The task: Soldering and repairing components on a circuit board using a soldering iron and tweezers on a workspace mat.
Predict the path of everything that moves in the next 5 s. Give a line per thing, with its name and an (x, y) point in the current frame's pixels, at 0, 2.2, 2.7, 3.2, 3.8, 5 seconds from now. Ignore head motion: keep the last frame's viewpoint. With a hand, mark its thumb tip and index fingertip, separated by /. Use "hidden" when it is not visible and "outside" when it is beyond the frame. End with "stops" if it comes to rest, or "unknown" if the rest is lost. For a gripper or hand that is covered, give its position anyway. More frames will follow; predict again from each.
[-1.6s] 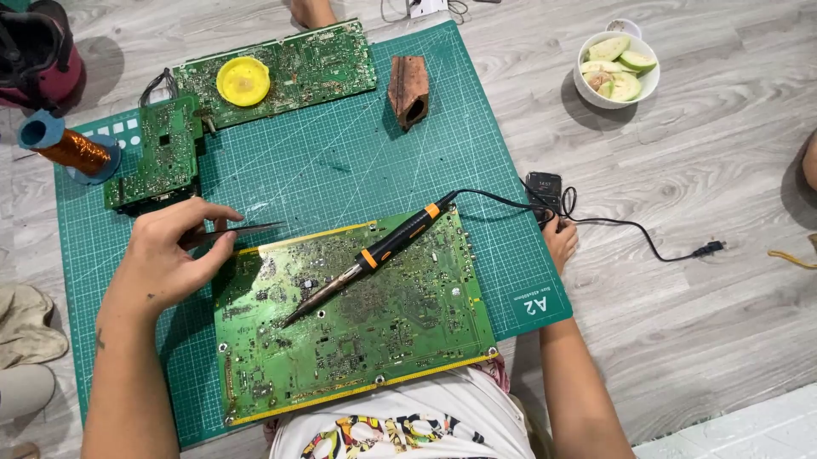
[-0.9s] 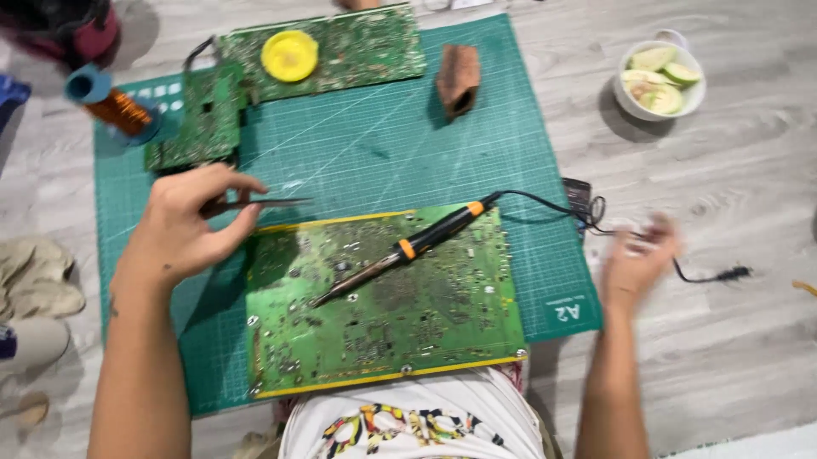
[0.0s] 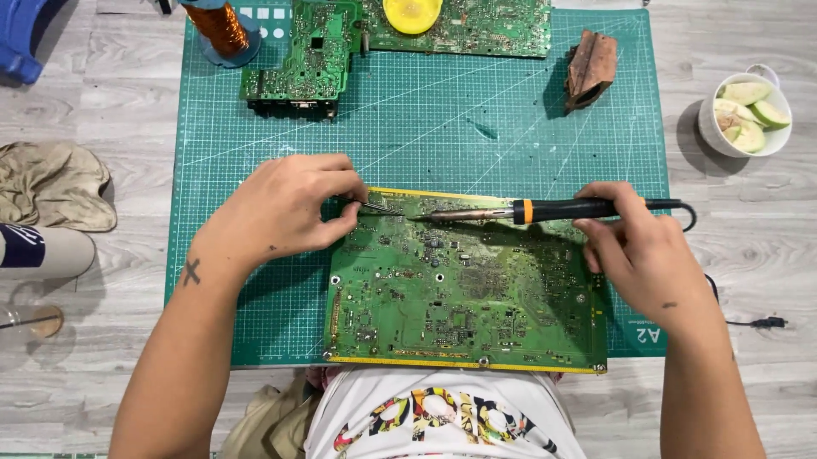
black and orange soldering iron: (536, 210) (505, 220) (505, 220) (515, 222) (616, 125) (594, 181)
metal tweezers: (368, 205) (337, 191) (343, 193) (385, 197) (439, 207) (424, 207)
left hand: (350, 206)/(354, 201) (333, 195)/(334, 194) (333, 195)/(335, 193) (368, 198)/(376, 192) (417, 203)/(426, 195) (423, 207)/(411, 202)

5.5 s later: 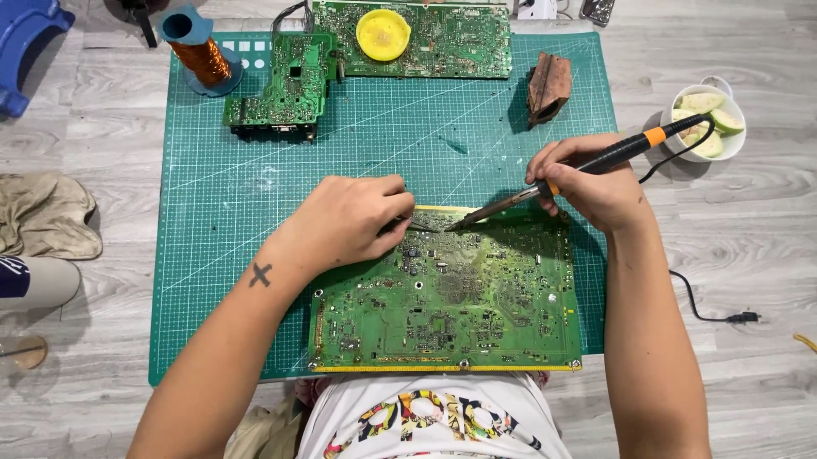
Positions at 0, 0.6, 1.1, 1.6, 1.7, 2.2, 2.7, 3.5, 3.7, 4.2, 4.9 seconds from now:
black and orange soldering iron: (558, 181) (560, 181) (556, 182) (555, 183) (552, 183) (554, 182) (558, 184) (571, 180) (565, 183) (569, 181) (588, 179)
metal tweezers: (408, 223) (402, 214) (402, 219) (401, 217) (402, 217) (402, 218) (403, 213) (407, 221) (406, 220) (404, 221) (431, 228)
left hand: (403, 219)/(394, 217) (398, 214)/(387, 210) (397, 217)/(389, 212) (399, 217)/(389, 211) (400, 217)/(390, 211) (401, 215)/(387, 211) (402, 212)/(387, 212) (407, 221)/(397, 214) (405, 223)/(395, 216) (405, 221)/(392, 216) (425, 220)/(417, 222)
right hand: (550, 165)/(544, 175) (551, 162)/(543, 174) (548, 165)/(541, 178) (546, 163)/(537, 177) (544, 163)/(536, 176) (547, 161)/(531, 176) (533, 177)/(525, 185) (551, 156)/(542, 176) (549, 160)/(539, 179) (550, 158)/(543, 178) (569, 154)/(578, 182)

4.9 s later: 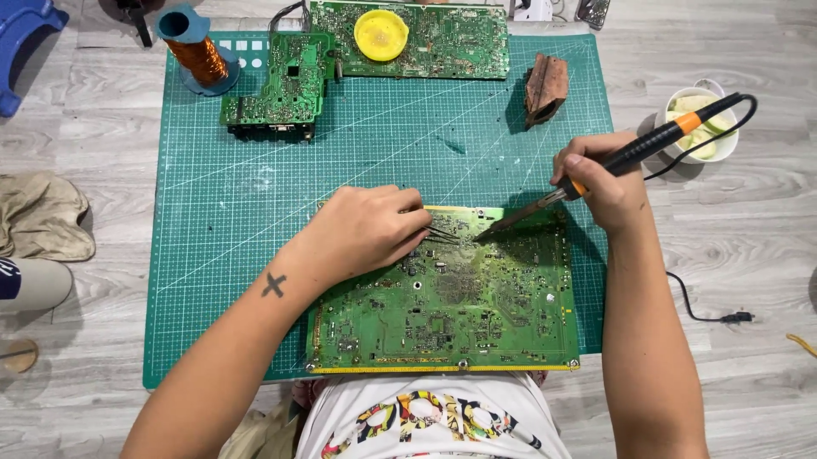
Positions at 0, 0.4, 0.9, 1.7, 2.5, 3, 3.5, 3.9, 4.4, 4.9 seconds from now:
black and orange soldering iron: (583, 180) (581, 181) (587, 179) (590, 177) (586, 174) (577, 177) (577, 176) (581, 172) (576, 174) (563, 179)
metal tweezers: (429, 229) (433, 226) (433, 235) (443, 221) (423, 216) (422, 220) (424, 212) (426, 213) (415, 206) (402, 206)
left hand: (423, 222)/(414, 223) (430, 220)/(422, 219) (431, 229)/(423, 228) (439, 217)/(436, 215) (420, 210)/(404, 210) (420, 211)/(402, 216) (419, 207)/(407, 211) (414, 203)/(413, 207) (405, 199)/(397, 201) (394, 199)/(386, 201)
right hand: (564, 156)/(573, 184) (560, 161)/(565, 185) (567, 158)/(571, 183) (570, 157)/(572, 180) (569, 150)/(570, 176) (560, 153)/(557, 178) (563, 151)/(562, 175) (570, 150)/(571, 174) (564, 151)/(563, 176) (550, 155)/(543, 178)

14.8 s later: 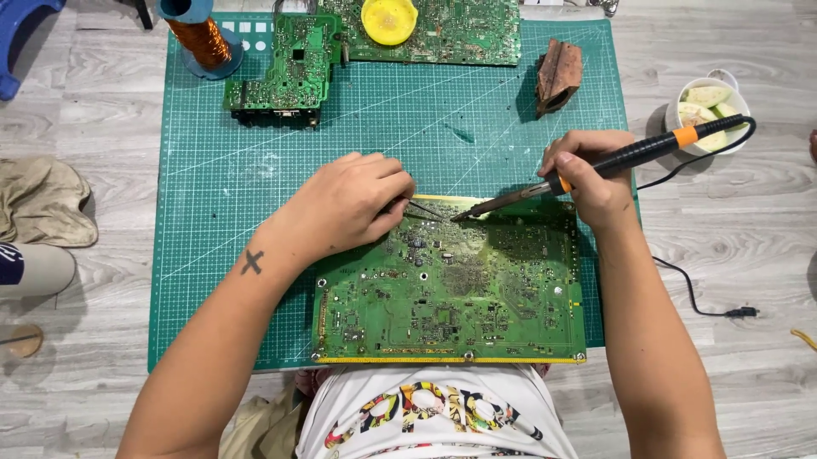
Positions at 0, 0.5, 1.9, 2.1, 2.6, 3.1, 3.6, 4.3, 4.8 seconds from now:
black and orange soldering iron: (572, 179) (572, 177) (569, 175) (570, 175) (569, 175) (569, 175) (570, 177) (530, 159) (522, 155)
metal tweezers: (411, 204) (416, 206) (415, 196) (420, 190) (418, 183) (372, 143) (372, 141) (387, 147) (389, 146)
left hand: (404, 199)/(398, 198) (407, 198)/(399, 199) (410, 194)/(406, 193) (409, 188)/(415, 185) (398, 172)/(414, 181) (362, 144)/(363, 137) (356, 135)/(362, 135) (377, 140)/(378, 142) (374, 141)/(378, 141)
right hand: (559, 153)/(552, 176) (559, 153)/(552, 175) (556, 151)/(549, 175) (556, 153)/(550, 174) (554, 153)/(547, 174) (555, 152)/(546, 174) (556, 154)/(548, 174) (518, 138)/(507, 144) (512, 141)/(502, 138)

